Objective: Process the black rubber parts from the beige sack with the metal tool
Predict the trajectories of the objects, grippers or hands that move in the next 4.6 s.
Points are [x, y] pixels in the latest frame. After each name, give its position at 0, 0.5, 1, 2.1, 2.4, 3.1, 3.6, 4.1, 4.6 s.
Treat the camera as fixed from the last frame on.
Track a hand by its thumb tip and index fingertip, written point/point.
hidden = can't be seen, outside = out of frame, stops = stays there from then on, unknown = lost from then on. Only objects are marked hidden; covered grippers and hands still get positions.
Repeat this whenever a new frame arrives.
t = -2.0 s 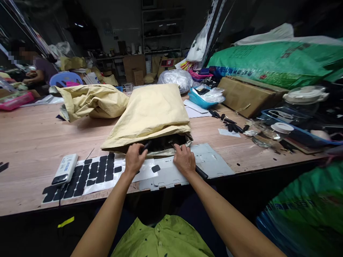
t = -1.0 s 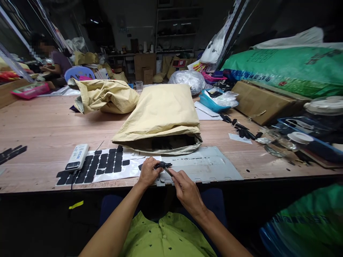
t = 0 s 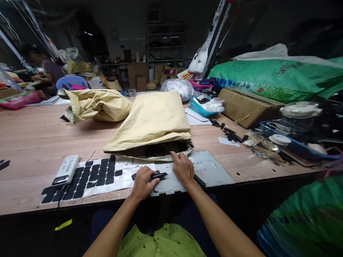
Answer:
small metal hammer with black handle: [185, 167] [185, 169] [185, 169] [170, 189] [170, 192] [188, 167] stops
black rubber part: hidden hidden hidden [151, 177] [151, 178] [152, 178] [160, 206] hidden hidden
left hand: [157, 181]/[157, 178] [151, 224]/[152, 216] [146, 152]/[144, 155] [155, 179]/[154, 178] [155, 180]/[155, 178] [154, 181]/[154, 176] [162, 207]/[164, 200] [162, 191]/[165, 189] [148, 151]/[147, 152]
right hand: [176, 160]/[171, 153] [176, 160]/[172, 153] [176, 160]/[172, 152] [166, 186]/[160, 175] [167, 187]/[160, 176] [179, 157]/[176, 151] stops

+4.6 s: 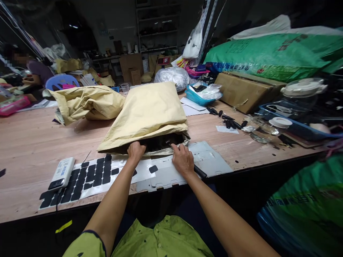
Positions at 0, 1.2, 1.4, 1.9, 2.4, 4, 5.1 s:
small metal hammer with black handle: [185, 159] [169, 187] [171, 185] [201, 137] [186, 162] [190, 159] [168, 187]
black rubber part: hidden [150, 171] [150, 172] [151, 171] [155, 180] hidden hidden
left hand: [144, 147]/[143, 147] [152, 173]/[154, 172] [152, 174]/[154, 171] [153, 173]/[154, 170] [157, 187]/[159, 182] [151, 149]/[149, 149] [153, 172]/[154, 173]
right hand: [176, 152]/[172, 144] [165, 183]/[158, 174] [168, 181]/[161, 170] [194, 129]/[192, 121] [179, 156]/[172, 149] [180, 152]/[177, 146] [164, 184]/[158, 174]

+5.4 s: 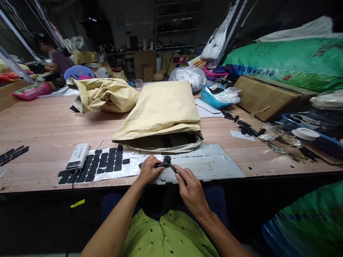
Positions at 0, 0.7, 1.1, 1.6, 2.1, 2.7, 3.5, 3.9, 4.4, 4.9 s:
small metal hammer with black handle: [182, 179] [196, 156] [196, 157] [195, 157] [196, 157] [199, 158] [175, 180] [179, 178] [199, 158] [199, 158]
black rubber part: [162, 165] [162, 164] [160, 205] hidden hidden hidden hidden hidden hidden hidden
black rubber part: hidden hidden hidden hidden hidden [162, 164] [161, 165] [161, 164] [162, 164] [169, 210]
left hand: [163, 167]/[164, 164] [163, 168]/[164, 164] [160, 209]/[161, 205] [169, 152]/[170, 154] [165, 142]/[163, 143] [163, 166]/[162, 164] [161, 165]/[162, 165] [162, 166]/[163, 163] [161, 166]/[162, 163] [166, 212]/[168, 208]
right hand: [177, 176]/[172, 166] [186, 147]/[184, 142] [186, 147]/[184, 143] [186, 147]/[184, 143] [186, 147]/[184, 142] [187, 148]/[184, 143] [173, 176]/[166, 167] [177, 172]/[172, 164] [190, 146]/[188, 142] [189, 147]/[187, 142]

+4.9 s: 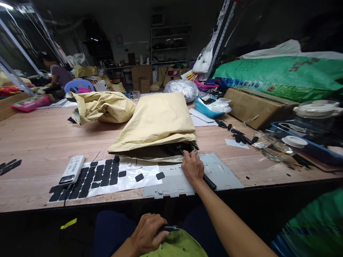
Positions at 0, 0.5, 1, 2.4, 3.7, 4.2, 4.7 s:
small metal hammer with black handle: [196, 168] [196, 169] [196, 168] [175, 196] [195, 170] stops
left hand: [165, 231]/[166, 225] [180, 212]/[182, 213] [168, 155]/[171, 153] [158, 178]/[159, 177] [155, 223]/[157, 217] [168, 153]/[168, 153] [168, 151]/[167, 150]
right hand: [186, 157]/[184, 152] [186, 157]/[184, 152] [186, 157]/[184, 152] [170, 190]/[164, 179] [183, 160]/[181, 155] stops

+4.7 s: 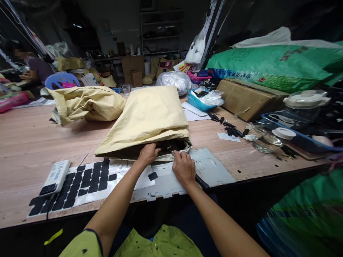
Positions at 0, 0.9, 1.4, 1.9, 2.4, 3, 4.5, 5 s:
small metal hammer with black handle: [188, 169] [172, 196] [173, 198] [184, 167] stops
black rubber part: hidden [151, 178] [151, 177] [149, 178] [157, 205] hidden hidden hidden
left hand: [160, 149]/[159, 148] [153, 180]/[153, 175] [153, 180]/[153, 175] [151, 180]/[152, 176] [159, 208]/[159, 201] [153, 231]/[156, 217] unknown
right hand: [176, 157]/[175, 151] [165, 187]/[161, 176] [165, 192]/[160, 179] [175, 159]/[172, 153] [176, 156]/[173, 149] stops

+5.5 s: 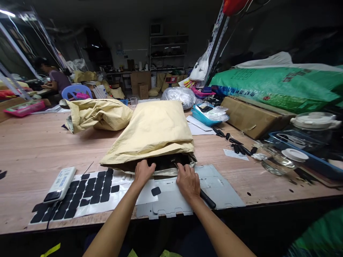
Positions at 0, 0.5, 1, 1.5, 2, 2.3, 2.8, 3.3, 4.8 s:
small metal hammer with black handle: [192, 184] [192, 184] [192, 184] [193, 185] [193, 189] [194, 189] [193, 187] [192, 197] [201, 197]
black rubber part: hidden hidden hidden hidden hidden hidden [158, 174] [155, 195] [155, 196]
left hand: [149, 164]/[147, 165] [114, 154]/[116, 148] [125, 165]/[129, 162] [151, 175]/[156, 170] [151, 157]/[152, 142] [151, 163]/[152, 152] [157, 179]/[158, 175] [156, 198]/[156, 193] [157, 197]/[155, 193]
right hand: [180, 171]/[178, 164] [180, 171]/[177, 164] [181, 171]/[179, 166] [182, 174]/[179, 167] [183, 175]/[179, 167] [181, 175]/[179, 167] [181, 175]/[179, 167] [186, 188]/[182, 180] [188, 180]/[186, 173]

